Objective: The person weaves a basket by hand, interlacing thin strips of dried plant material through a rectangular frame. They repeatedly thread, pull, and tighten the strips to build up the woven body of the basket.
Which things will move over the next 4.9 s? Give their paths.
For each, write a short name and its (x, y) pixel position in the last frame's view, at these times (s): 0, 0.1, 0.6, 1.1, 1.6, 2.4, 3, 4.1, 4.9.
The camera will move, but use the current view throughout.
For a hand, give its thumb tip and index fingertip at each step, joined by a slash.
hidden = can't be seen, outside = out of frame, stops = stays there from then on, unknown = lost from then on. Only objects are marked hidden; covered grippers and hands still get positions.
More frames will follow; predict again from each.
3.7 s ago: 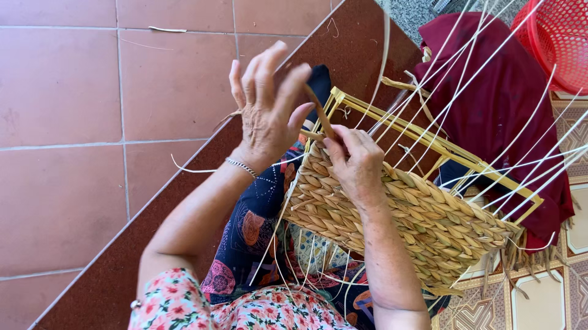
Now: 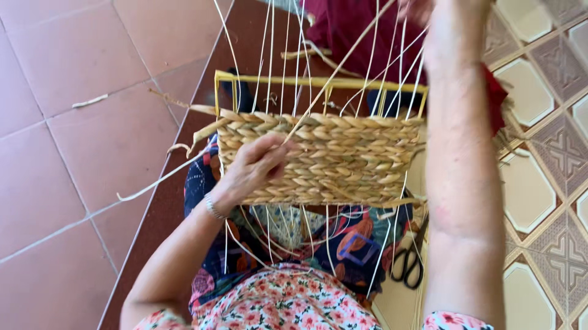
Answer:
long thin pale strip: (308, 110) (290, 120) (230, 129) (163, 141) (135, 170) (141, 167) (150, 168) (176, 158) (206, 178)
left hand: (284, 148)/(296, 147) (261, 154)/(272, 152) (226, 143)/(237, 139) (157, 140)/(156, 137) (142, 169)/(142, 168) (153, 165)/(159, 165) (152, 167)/(157, 161) (146, 168)/(145, 163) (264, 157)/(259, 149)
right hand: outside outside (366, 17)/(365, 9) (252, 176)/(244, 165) (279, 130)/(278, 132) (307, 126)/(306, 131) (317, 120)/(314, 118) (311, 127)/(306, 123) (287, 154)/(284, 150)

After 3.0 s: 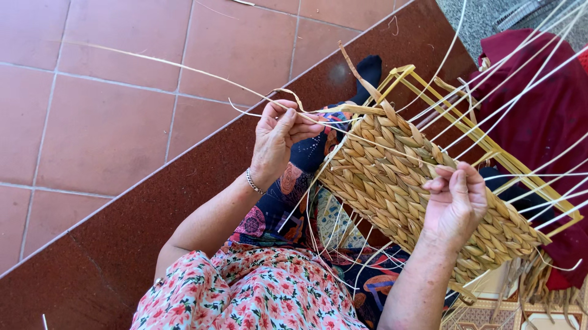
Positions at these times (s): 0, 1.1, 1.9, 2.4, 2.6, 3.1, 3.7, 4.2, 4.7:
long thin pale strip: (285, 107) (315, 116) (337, 155) (323, 160) (316, 158) (322, 171) (324, 171) (313, 171) (306, 166)
left hand: (288, 108)/(294, 106) (277, 103)/(278, 98) (406, 177)/(409, 167) (401, 185)/(402, 176) (402, 187)/(403, 178) (403, 190)/(400, 185) (402, 190)/(398, 185) (414, 198)/(416, 186) (424, 216)/(445, 206)
right hand: (461, 172)/(459, 168) (459, 177)/(456, 169) (420, 186)/(419, 180) (419, 191)/(418, 189) (420, 193)/(420, 191) (424, 197)/(424, 193) (426, 198)/(425, 193) (428, 198)/(428, 194) (450, 206)/(447, 208)

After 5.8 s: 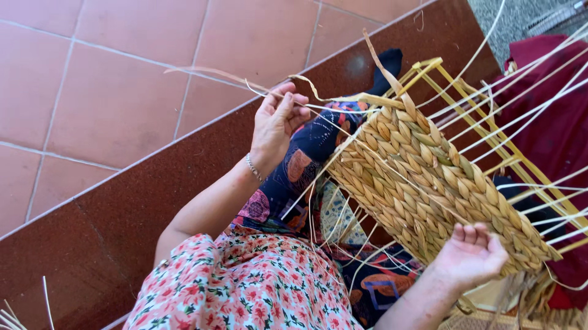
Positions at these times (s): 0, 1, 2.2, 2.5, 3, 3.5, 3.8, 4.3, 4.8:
long thin pale strip: (317, 115) (381, 135) (556, 115) outside (473, 169) (414, 192) (390, 193) (344, 191) (359, 203)
black scissors: hidden hidden outside outside (561, 306) (471, 261) (510, 317) (399, 328) outside
left hand: (287, 95)/(292, 89) (337, 66)/(337, 62) (554, 115)/(563, 120) outside (554, 219)/(565, 215) (478, 226)/(484, 219) (464, 224)/(467, 220) (443, 218)/(449, 213) (433, 226)/(438, 225)
right hand: (499, 240)/(489, 233) (474, 275)/(477, 267) outside outside outside/(536, 268) (469, 291)/(454, 245) (489, 324)/(497, 304) (405, 320)/(421, 326) (506, 297)/(510, 294)

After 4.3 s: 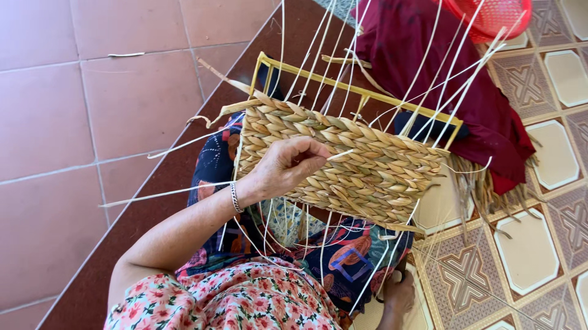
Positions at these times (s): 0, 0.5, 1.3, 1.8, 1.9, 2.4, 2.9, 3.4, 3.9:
long thin pale strip: (230, 182) (246, 186) (242, 184) (244, 189) (242, 191) (237, 190) (228, 198) (230, 203) (227, 203)
left hand: (322, 162)/(326, 156) (317, 172)/(322, 170) (315, 179)/(321, 171) (326, 180)/(331, 168) (324, 181)/(329, 170) (319, 177)/(322, 170) (319, 180)/(317, 172) (318, 177)/(318, 170) (314, 169)/(311, 165)
right hand: (391, 269)/(407, 267) (408, 200)/(408, 195) (348, 175)/(346, 174) (341, 178)/(340, 176) (340, 178)/(338, 176) (337, 175)/(334, 173) (333, 178)/(331, 175) (331, 175)/(327, 174) (328, 169)/(323, 169)

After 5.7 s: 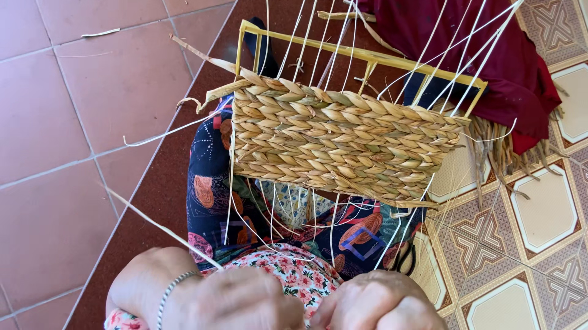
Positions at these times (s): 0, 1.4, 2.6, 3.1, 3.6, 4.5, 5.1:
long thin pale strip: (198, 253) (260, 225) (281, 217) (294, 208) (301, 191) (276, 163) (260, 171)
left hand: (277, 317)/(288, 308) (308, 240)/(288, 230) (314, 222)/(295, 223) (306, 213)/(298, 205) (296, 196)/(293, 187) (273, 167)/(264, 160) (255, 161)/(252, 168)
right hand: outside (411, 175)/(401, 175) (337, 215)/(340, 209) (346, 209)/(349, 205) (354, 194)/(352, 188) (341, 193)/(337, 170) (312, 151)/(292, 161)

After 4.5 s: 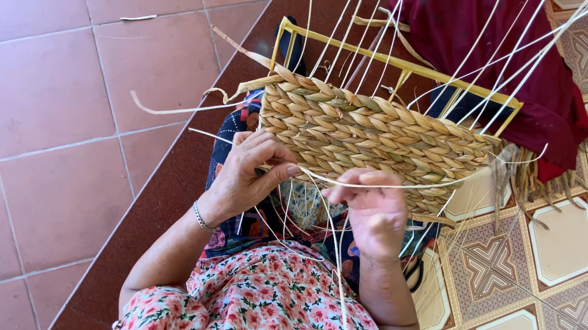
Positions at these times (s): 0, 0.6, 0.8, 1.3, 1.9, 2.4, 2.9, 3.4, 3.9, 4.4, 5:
long thin pale strip: (303, 171) (285, 177) (285, 170) (274, 166) (263, 169) (256, 164) (247, 167) (241, 156) (243, 148) (259, 153) (269, 150)
left hand: (299, 174)/(291, 167) (282, 167)/(278, 173) (270, 165)/(268, 164) (257, 153)/(258, 158) (247, 154)/(240, 160) (248, 156)/(240, 164) (239, 147)/(227, 153) (235, 142)/(225, 157) (232, 139)/(224, 153) (233, 164)/(233, 174) (261, 157)/(261, 153)
right hand: (365, 206)/(362, 183) (337, 162)/(316, 170) (341, 161)/(321, 167) (340, 151)/(325, 158) (292, 159)/(278, 163) (301, 144)/(287, 152) (267, 167)/(257, 164) (274, 142)/(262, 149) (287, 131)/(277, 135) (296, 135)/(287, 140) (275, 150)/(274, 149)

